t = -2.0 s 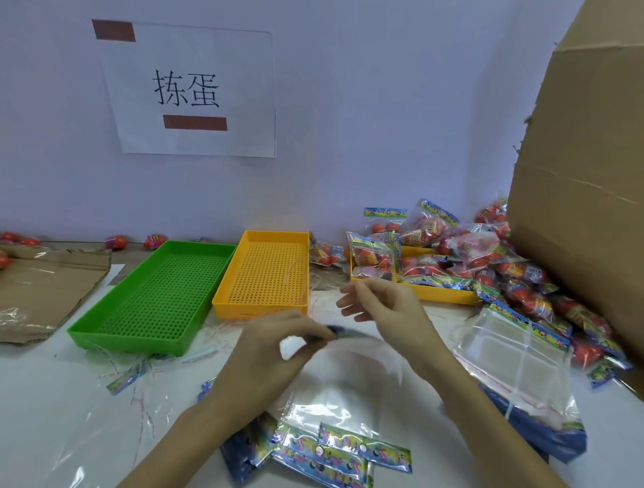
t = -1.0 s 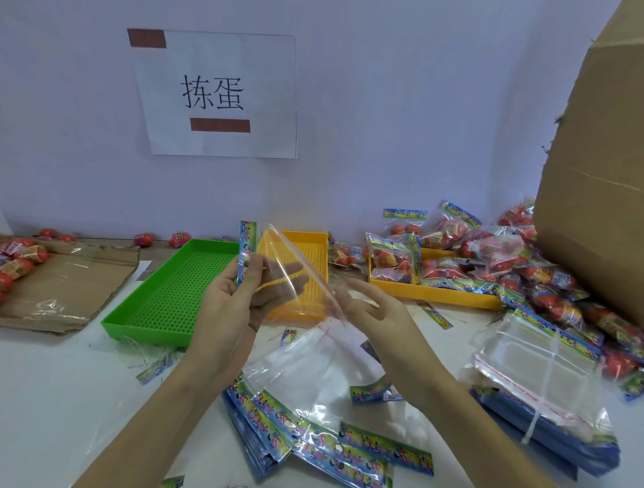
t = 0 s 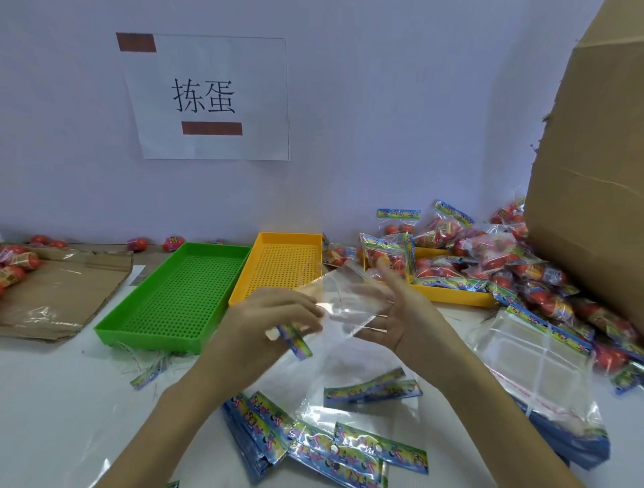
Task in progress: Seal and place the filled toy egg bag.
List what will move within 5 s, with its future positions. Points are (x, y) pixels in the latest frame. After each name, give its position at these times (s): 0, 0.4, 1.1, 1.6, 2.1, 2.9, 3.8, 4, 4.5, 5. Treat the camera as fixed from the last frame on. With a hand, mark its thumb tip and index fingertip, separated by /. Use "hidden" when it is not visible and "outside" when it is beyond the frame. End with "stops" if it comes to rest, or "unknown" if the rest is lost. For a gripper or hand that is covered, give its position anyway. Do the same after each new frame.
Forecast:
clear plastic bag with colorful header: (330, 312) (316, 341) (322, 331) (331, 328) (331, 334) (301, 358) (302, 365) (299, 367) (290, 379) (289, 370)
left hand: (310, 332)/(317, 321) (317, 292)/(303, 281) (294, 293)/(293, 286) (282, 323)/(291, 296) (271, 295)/(282, 273) (304, 315)/(310, 308) (319, 318)/(320, 302) (319, 321)/(315, 298) (323, 316)/(313, 304) (321, 343)/(326, 312)
right hand: (375, 263)/(343, 292) (348, 300)/(330, 299) (361, 294)/(342, 296) (382, 288)/(364, 286) (377, 287)/(360, 288) (346, 298)/(348, 285) (326, 314)/(319, 317) (323, 306)/(304, 336) (302, 344)/(288, 349) (306, 341)/(294, 331)

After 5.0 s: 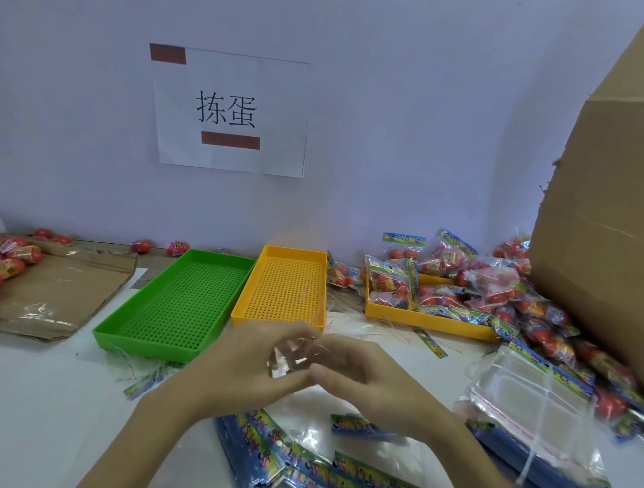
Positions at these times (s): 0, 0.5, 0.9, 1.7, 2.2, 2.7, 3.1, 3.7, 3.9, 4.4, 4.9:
clear plastic bag with colorful header: (292, 392) (302, 349) (307, 359) (306, 351) (309, 368) (305, 371) (302, 373) (304, 385) (305, 379) (305, 387) (309, 393)
red toy egg with blue wrapper: hidden hidden hidden hidden (343, 297) (331, 315) (324, 327) (316, 336) (316, 336) (318, 341) (311, 360)
left hand: (327, 367)/(332, 335) (306, 344)/(309, 330) (311, 353)/(309, 347) (313, 339)/(306, 325) (322, 351)/(317, 337) (325, 353)/(321, 332) (330, 346)/(325, 333) (337, 346)/(332, 332) (334, 348)/(333, 329) (332, 353)/(333, 330) (324, 353)/(334, 335)
right hand: (311, 363)/(299, 352) (425, 280)/(421, 276) (409, 285)/(405, 272) (442, 281)/(445, 271) (342, 307)/(345, 288) (335, 323)/(334, 303) (328, 340)/(332, 318) (328, 334)/(328, 330) (326, 337)/(327, 331) (329, 338)/(327, 334) (319, 340)/(303, 344)

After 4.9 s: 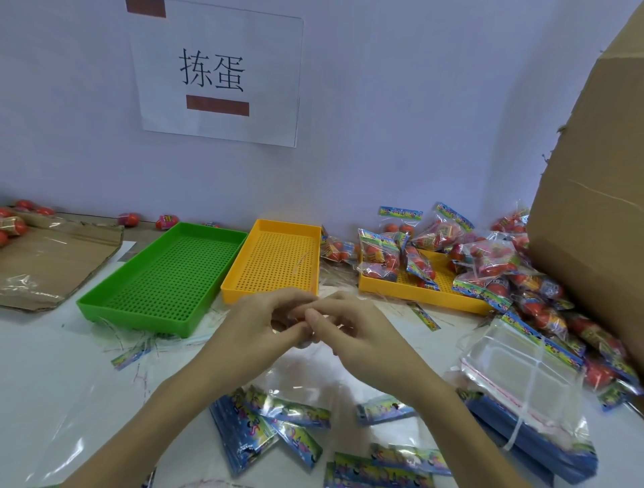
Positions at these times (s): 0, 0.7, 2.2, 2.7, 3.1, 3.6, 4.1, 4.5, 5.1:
clear plastic bag with colorful header: (299, 362) (290, 347) (312, 359) (313, 352) (306, 364) (309, 369) (311, 340) (319, 316) (305, 294)
red toy egg with blue wrapper: (301, 330) (281, 336) (316, 362) (324, 355) (305, 373) (313, 377) (309, 348) (315, 311) (310, 289)
red toy egg with blue wrapper: hidden hidden (416, 259) (318, 278) (312, 290) (306, 306) (321, 299) (339, 298) (323, 310)
left hand: (314, 324)/(324, 306) (311, 293)/(311, 295) (286, 298)/(297, 290) (296, 314)/(288, 306) (287, 305)/(287, 303) (289, 295)/(284, 288) (307, 276)/(306, 272) (316, 329)/(316, 297) (309, 309)/(307, 297)
right hand: (309, 311)/(293, 314) (307, 316)/(297, 275) (409, 262)/(407, 246) (325, 284)/(314, 264) (311, 299)/(303, 275) (314, 316)/(295, 298) (321, 297)/(313, 289) (335, 294)/(331, 286) (334, 303)/(331, 296)

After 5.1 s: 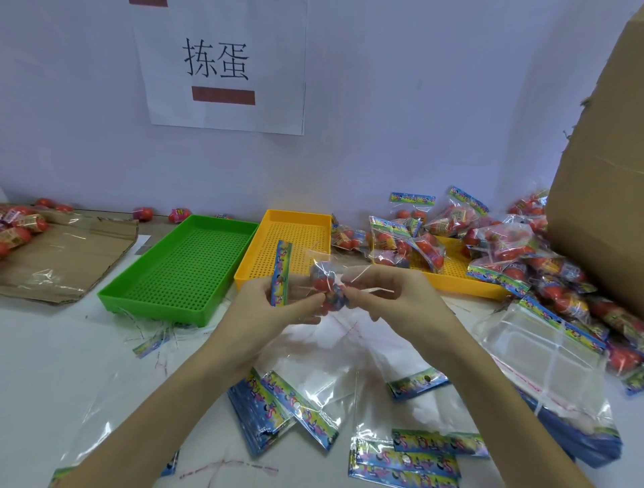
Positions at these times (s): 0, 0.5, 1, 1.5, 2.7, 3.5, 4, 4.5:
clear plastic bag with colorful header: (317, 282) (319, 279) (304, 279) (331, 314) (297, 321) (299, 319) (302, 319) (304, 316)
red toy egg with blue wrapper: (322, 277) (318, 269) (304, 272) (337, 322) (313, 333) (313, 331) (316, 331) (315, 326)
red toy egg with blue wrapper: (335, 297) (322, 293) (296, 293) (323, 307) (290, 327) stops
red toy egg with blue wrapper: hidden hidden hidden hidden hidden (392, 239) (384, 233) (360, 241)
sealed packet of red toy eggs: (390, 240) (390, 240) (390, 240) (390, 240) (392, 237) (410, 253) (409, 250) (406, 244)
left hand: (321, 297)/(319, 285) (332, 301)/(326, 282) (328, 296)/(332, 286) (324, 292)/(312, 249) (320, 299)/(315, 286) (318, 294)/(314, 287) (324, 297)/(316, 290) (327, 300)/(313, 275)
right hand: (347, 290)/(343, 283) (343, 294)/(340, 288) (339, 292)/(323, 282) (354, 286)/(336, 293) (413, 231)/(404, 224) (394, 234)/(405, 229) (379, 239)/(385, 229) (370, 239)/(352, 234)

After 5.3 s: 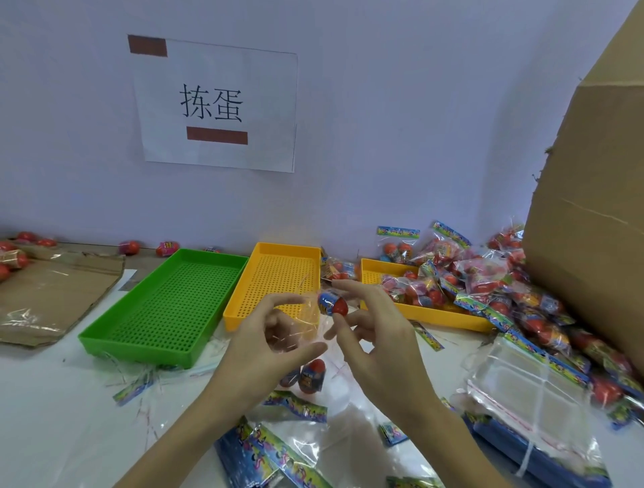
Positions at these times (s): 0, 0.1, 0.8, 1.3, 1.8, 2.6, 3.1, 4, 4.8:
clear plastic bag with colorful header: (304, 362) (304, 360) (308, 368) (293, 362) (293, 356) (298, 357) (297, 357) (303, 359) (312, 385)
red toy egg with blue wrapper: (312, 375) (314, 375) (318, 382) (304, 376) (306, 373) (310, 371) (308, 373) (308, 375) (322, 407)
red toy egg with blue wrapper: (290, 375) (291, 373) (297, 381) (280, 376) (281, 373) (287, 372) (285, 373) (286, 374) (295, 398)
red toy egg with blue wrapper: (332, 305) (331, 307) (322, 326) (299, 352) (297, 347) (304, 348) (302, 348) (302, 346) (316, 372)
red toy egg with blue wrapper: hidden hidden hidden hidden hidden (329, 288) (328, 306) (325, 333) (341, 375)
left hand: (325, 345)/(308, 301) (324, 337)/(310, 302) (329, 337)/(331, 308) (310, 332)/(311, 314) (302, 326)/(305, 307) (308, 330)/(312, 305) (305, 324)/(316, 299) (302, 319)/(322, 296) (314, 321)/(334, 324)
right hand: (334, 318)/(332, 287) (335, 321)/(331, 294) (330, 322)/(325, 317) (372, 287)/(357, 277) (405, 274)/(408, 267) (330, 301)/(330, 274) (332, 317)/(325, 289) (316, 341)/(319, 322) (323, 315)/(321, 306)

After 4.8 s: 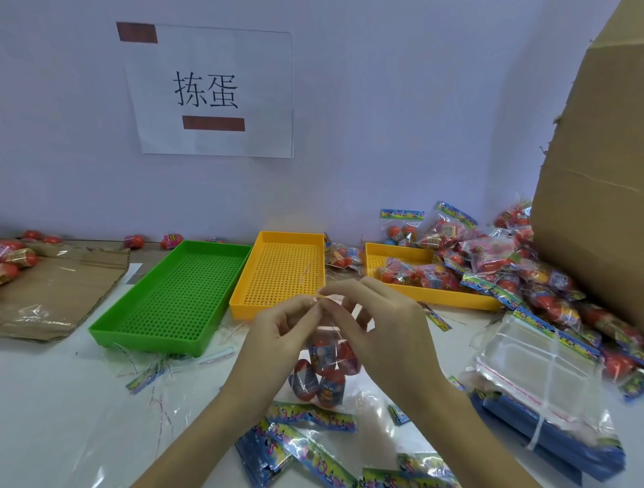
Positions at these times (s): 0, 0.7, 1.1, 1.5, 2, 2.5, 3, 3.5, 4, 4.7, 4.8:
clear plastic bag with colorful header: (320, 367) (322, 369) (324, 373) (323, 377) (323, 381) (321, 382) (322, 381) (295, 330) (299, 333) (312, 345) (310, 346)
red toy egg with blue wrapper: (331, 388) (333, 391) (334, 391) (333, 396) (334, 400) (332, 401) (334, 401) (306, 344) (311, 348) (324, 358) (322, 360)
red toy egg with blue wrapper: (304, 380) (306, 385) (307, 389) (305, 393) (305, 398) (302, 399) (304, 397) (281, 347) (284, 349) (298, 357) (295, 359)
red toy egg with blue wrapper: (323, 355) (321, 359) (323, 361) (322, 364) (321, 367) (319, 369) (321, 366) (290, 323) (295, 325) (308, 334) (306, 335)
red toy egg with blue wrapper: (348, 357) (347, 357) (347, 356) (346, 358) (346, 361) (344, 359) (345, 359) (310, 314) (316, 318) (330, 324) (329, 325)
left hand: (319, 305)/(339, 307) (321, 307)/(344, 303) (323, 312)/(344, 318) (323, 315)/(343, 325) (322, 321)/(345, 320) (320, 322)/(338, 327) (324, 321)/(342, 323) (266, 286)/(289, 287) (271, 285)/(295, 287) (285, 294)/(284, 298) (284, 296)/(283, 297)
right hand: (329, 298)/(326, 290) (331, 304)/(324, 293) (335, 306)/(332, 297) (333, 309)/(331, 304) (335, 308)/(337, 308) (335, 309)/(332, 302) (341, 308)/(343, 305) (402, 285)/(405, 287) (355, 311)/(340, 296) (348, 300)/(344, 297) (348, 306)/(345, 298)

